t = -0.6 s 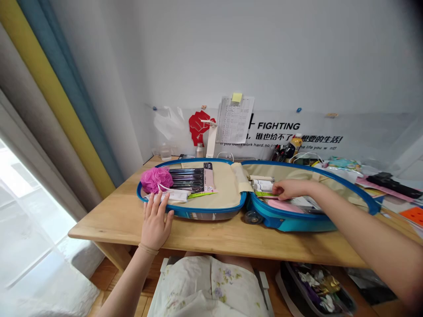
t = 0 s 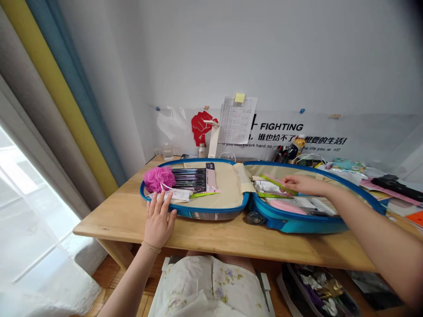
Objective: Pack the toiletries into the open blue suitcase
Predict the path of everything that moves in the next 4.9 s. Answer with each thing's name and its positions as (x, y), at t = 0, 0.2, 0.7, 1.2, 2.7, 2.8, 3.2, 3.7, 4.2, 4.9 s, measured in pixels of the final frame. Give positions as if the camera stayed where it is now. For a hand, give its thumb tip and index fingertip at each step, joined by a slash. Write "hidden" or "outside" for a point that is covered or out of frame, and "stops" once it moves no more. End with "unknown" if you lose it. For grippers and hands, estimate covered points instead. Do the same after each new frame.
slim green and pink packet: (278, 184) (250, 168) (202, 195) (201, 195) (206, 193) stops
slim green and pink packet: (270, 195) (270, 195) (270, 195) (270, 195) (268, 165) (260, 163) (204, 197) (202, 199) (207, 197) (207, 197)
right hand: (280, 184)/(280, 188) (261, 171)/(255, 172) (211, 194)/(201, 196) (212, 196)/(202, 198) (273, 170)/(271, 172) (266, 168)/(261, 168) (212, 190)/(207, 194) (212, 200)/(203, 199) (238, 169)/(231, 170) (294, 208)/(283, 203)

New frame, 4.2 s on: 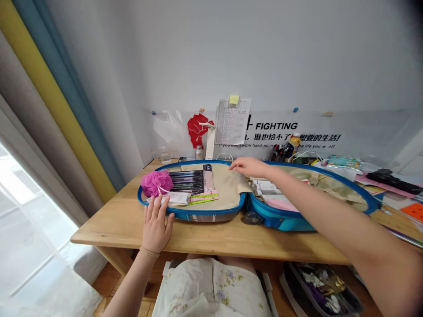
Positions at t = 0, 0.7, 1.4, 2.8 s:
pink oval sponge: (282, 204) (279, 204) hidden (206, 203)
right hand: (234, 170)/(228, 172) (291, 207)/(280, 202) unknown

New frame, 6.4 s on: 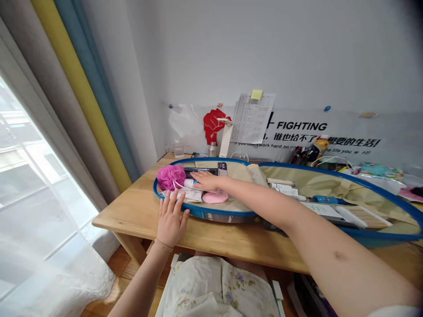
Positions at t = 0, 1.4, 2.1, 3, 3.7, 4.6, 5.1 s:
long white box: (322, 210) hidden (329, 190) (190, 164) stops
small white tube: (292, 197) (292, 197) (292, 197) (292, 197) (292, 197) (286, 192) (224, 170)

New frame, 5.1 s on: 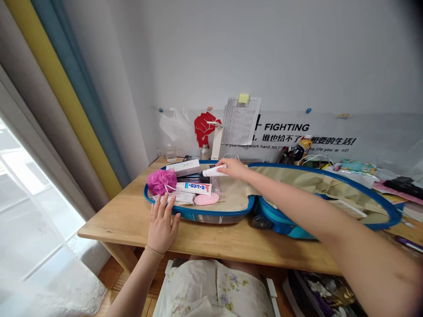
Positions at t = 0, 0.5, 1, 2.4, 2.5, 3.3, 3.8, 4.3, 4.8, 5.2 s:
small white tube: (214, 172) (190, 179) stops
slim beige tube: (267, 181) (267, 181) hidden (267, 179) (268, 179) (211, 169) (200, 172) (192, 176) (189, 176) (185, 176)
right hand: (219, 169)/(217, 167) (197, 177)/(193, 176) (212, 167)/(208, 166) (272, 184)/(268, 181) (273, 183)/(269, 180) (218, 170)/(213, 166) (205, 172)/(201, 170) (198, 177)/(195, 174) (201, 178)/(197, 175) (197, 177)/(190, 176)

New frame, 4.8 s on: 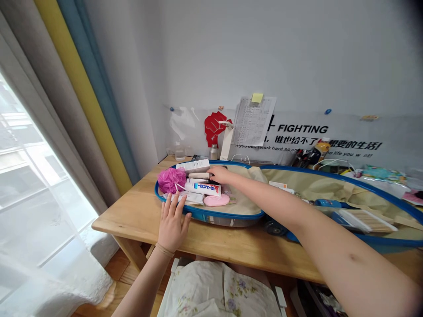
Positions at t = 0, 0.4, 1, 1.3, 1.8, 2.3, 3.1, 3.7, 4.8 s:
small white bottle: (284, 190) (284, 190) (284, 190) (282, 190) (252, 163) (192, 192) stops
small white bottle: hidden hidden hidden hidden hidden hidden hidden (293, 208) (205, 194)
right hand: (211, 178)/(207, 175) (206, 177)/(199, 175) (271, 167)/(271, 170) (280, 194)/(284, 190) (254, 170)/(252, 167) (197, 195)/(194, 191) (290, 195)/(291, 194) (304, 218)/(300, 217) (214, 201)/(215, 196)

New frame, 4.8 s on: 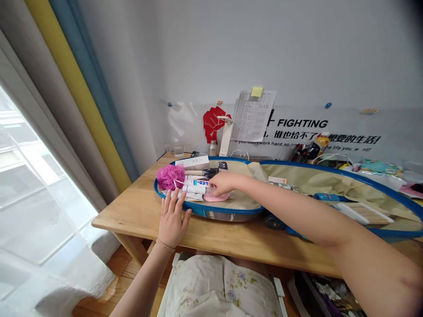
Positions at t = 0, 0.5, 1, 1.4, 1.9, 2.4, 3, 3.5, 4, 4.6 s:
long black cylindrical bottle: hidden hidden (309, 208) (327, 210) (206, 188) (199, 196) stops
pale green-white bottle: (295, 193) (295, 193) (295, 193) (295, 193) (295, 193) (295, 193) (295, 193) (292, 191) (292, 181) (198, 183)
left hand: (187, 208)/(185, 191) (187, 208)/(185, 191) (188, 208)/(185, 191) (188, 208)/(185, 190) (188, 208)/(184, 190) (196, 203)/(193, 185) (198, 201)/(195, 188) stops
right hand: (214, 197)/(214, 192) (212, 195)/(214, 189) (284, 196)/(282, 192) (310, 213)/(306, 206) (204, 198)/(196, 178) (197, 195)/(187, 185) (284, 182)/(281, 182) (285, 192)/(289, 195) (292, 182)/(291, 184) (200, 189)/(194, 182)

